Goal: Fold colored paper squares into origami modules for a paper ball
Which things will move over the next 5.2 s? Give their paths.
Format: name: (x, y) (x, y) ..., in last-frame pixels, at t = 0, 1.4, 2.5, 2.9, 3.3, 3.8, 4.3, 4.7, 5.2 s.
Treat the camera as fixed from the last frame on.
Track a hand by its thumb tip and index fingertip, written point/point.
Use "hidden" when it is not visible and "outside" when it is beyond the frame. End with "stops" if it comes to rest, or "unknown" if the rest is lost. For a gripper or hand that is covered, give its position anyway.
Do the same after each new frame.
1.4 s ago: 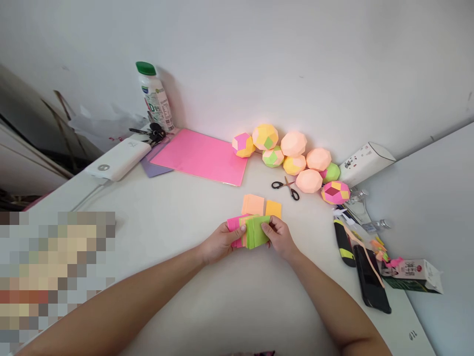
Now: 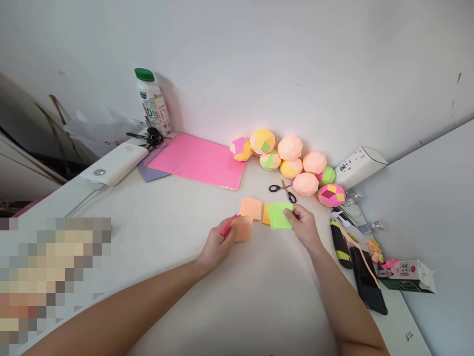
green paper squares: (280, 216) (286, 213) (292, 221) stops
few peach paper squares: (241, 229) (242, 230) (254, 240) (255, 240) (255, 241) (255, 241) (252, 241) (252, 241) (271, 229)
few green paper squares: hidden hidden (242, 235) (242, 237) (242, 238) (240, 239) (240, 228) stops
left hand: (237, 225)/(243, 218) (238, 223)/(242, 217) (248, 230)/(258, 225) (248, 231)/(259, 225) (248, 231)/(259, 226) (248, 230)/(258, 229) (244, 233)/(247, 232) (242, 231)/(245, 229) (236, 224)/(236, 213)
right hand: (283, 211)/(285, 216) (284, 214)/(284, 205) (260, 229)/(265, 236) (260, 229)/(265, 236) (260, 228)/(266, 237) (260, 230)/(265, 237) (258, 231)/(263, 237) (256, 232)/(261, 238) (271, 219)/(277, 224)

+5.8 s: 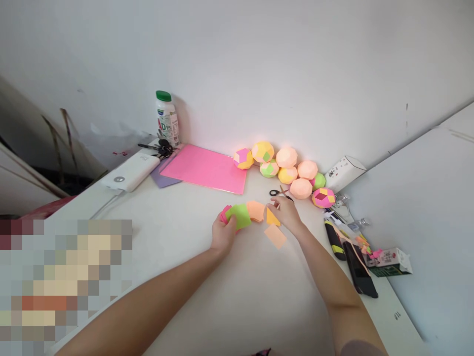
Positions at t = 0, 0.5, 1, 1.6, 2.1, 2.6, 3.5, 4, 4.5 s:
pink paper squares: (224, 214) (226, 216) (227, 215) (229, 216) (251, 236) (255, 236) (259, 252) (257, 259) (258, 264)
few peach paper squares: (276, 236) (271, 241) (271, 209) (258, 213) hidden hidden hidden hidden hidden
few green paper squares: (239, 216) (241, 220) (241, 218) (244, 219) (267, 238) (297, 222) hidden hidden hidden
left hand: (238, 218)/(235, 209) (240, 219)/(237, 211) (242, 217)/(237, 209) (245, 216)/(241, 210) (264, 237)/(267, 231) (259, 233)/(261, 231) (267, 260)/(276, 250) (268, 266)/(275, 255) (263, 267)/(264, 266)
right hand: (267, 209)/(268, 206) (279, 251)/(269, 253) (277, 212)/(270, 205) (259, 211)/(255, 208) (270, 232)/(271, 235) (296, 216)/(301, 221) (251, 269)/(254, 233) (249, 274)/(249, 242) (252, 271)/(250, 251)

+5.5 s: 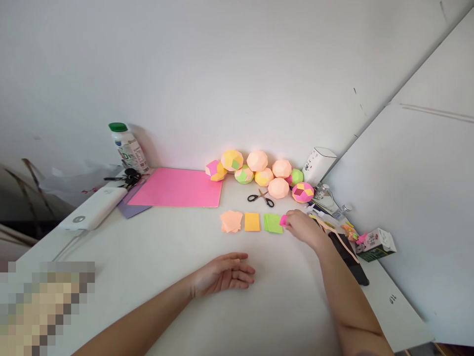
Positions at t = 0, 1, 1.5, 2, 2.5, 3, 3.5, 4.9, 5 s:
stack of peach paper squares: (231, 222) (231, 222) (225, 221) (223, 219) (227, 218) (229, 235) (222, 243) (220, 257) (220, 258)
left hand: (241, 262)/(249, 258) (243, 264)/(249, 261) (243, 265)/(249, 260) (230, 252)/(232, 246) (219, 230)/(217, 220) (223, 242)/(220, 249) (225, 243)/(232, 230) (226, 253)/(239, 245) (227, 253)/(238, 246)
right hand: (285, 228)/(285, 230) (260, 229)/(254, 216) (235, 229)/(231, 227) (229, 221)/(227, 218) (234, 218)/(230, 214) (237, 237)/(232, 223) (235, 243)/(224, 238) (274, 233)/(265, 215) (273, 232)/(264, 216)

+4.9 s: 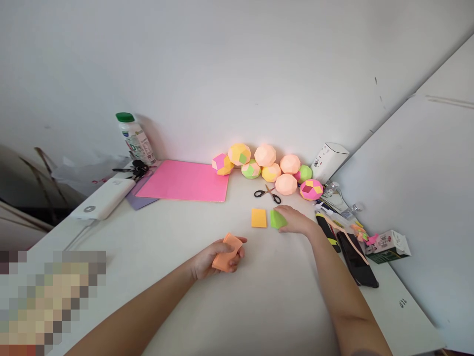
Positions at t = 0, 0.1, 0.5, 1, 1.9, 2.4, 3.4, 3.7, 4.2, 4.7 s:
green paper squares: (278, 220) (277, 219) (277, 215) (279, 213) stops
stack of peach paper squares: (227, 253) (227, 253) (228, 254) (228, 253) (229, 252) (229, 243) (224, 237) (219, 231) (213, 225) (198, 249)
yellow-orange paper squares: (258, 218) (258, 218) (258, 218) (259, 218) (262, 207) stops
loose peach paper squares: hidden hidden hidden hidden hidden hidden (234, 236) (237, 222) (237, 233) (238, 237)
left hand: (234, 249)/(246, 241) (235, 249)/(246, 242) (236, 247)/(246, 242) (237, 247)/(245, 242) (237, 244)/(245, 239) (227, 225)/(240, 230) (230, 235)/(237, 229) (227, 227)/(234, 226) (220, 223)/(223, 219) (208, 244)/(214, 243)
right hand: (281, 231)/(272, 211) (280, 229)/(271, 213) (281, 223)/(272, 211) (266, 222)/(261, 208) (280, 213)/(276, 205) (298, 220)/(293, 213) (236, 229)/(240, 235) (243, 221)/(239, 222) (240, 222)/(236, 221) (240, 228)/(236, 221)

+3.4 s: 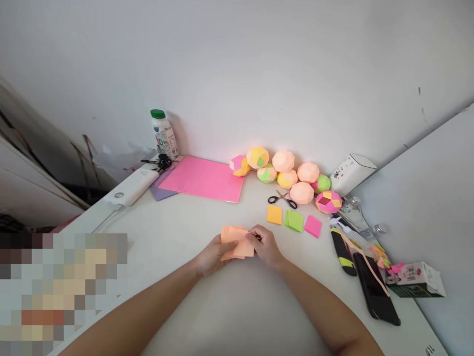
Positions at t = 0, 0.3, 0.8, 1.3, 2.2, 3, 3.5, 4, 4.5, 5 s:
stack of peach paper squares: (236, 241) (231, 235) (225, 227) (209, 249) (220, 250) (216, 250) (215, 246) (221, 253) (220, 251) (215, 249)
loose peach paper squares: (248, 245) (250, 228) (249, 242) (251, 247) (244, 249) stops
left hand: (242, 241)/(248, 235) (239, 231)/(245, 231) (232, 225)/(235, 222) (219, 247)/(224, 246) (228, 255)/(238, 247) (225, 249)/(233, 251) (225, 246)/(228, 242) (229, 251)/(238, 250) (229, 251)/(235, 253) (226, 245)/(234, 245)
right hand: (247, 235)/(250, 241) (255, 226)/(250, 227) (251, 227)/(247, 225) (250, 233)/(247, 225) (235, 251)/(242, 252) (253, 234)/(258, 243) (255, 236)/(259, 233) (241, 247)/(244, 257) (240, 248)/(244, 254) (250, 238)/(245, 238)

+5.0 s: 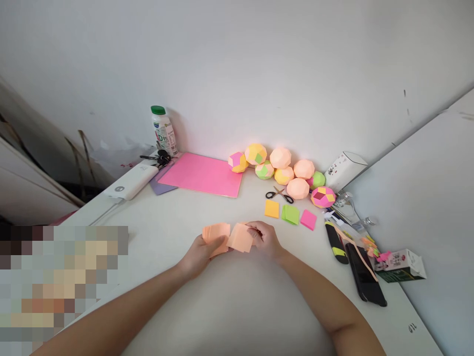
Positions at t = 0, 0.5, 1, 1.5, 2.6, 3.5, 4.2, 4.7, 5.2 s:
stack of peach paper squares: (216, 238) (220, 239) (206, 230) (207, 229) (217, 239) (220, 242) stops
left hand: (228, 234)/(234, 236) (229, 237)/(234, 238) (212, 224)/(212, 223) (213, 225)/(213, 223) (228, 237)/(233, 241) (231, 243)/(225, 254) (232, 243)/(231, 254) (230, 241)/(234, 242) (231, 245)/(228, 254)
right hand: (250, 228)/(244, 229) (243, 235)/(244, 239) (255, 219)/(254, 222) (252, 230)/(250, 226) (247, 230)/(244, 229) (254, 226)/(254, 229) (243, 237)/(250, 248) (253, 225)/(259, 233) (242, 234)/(249, 239)

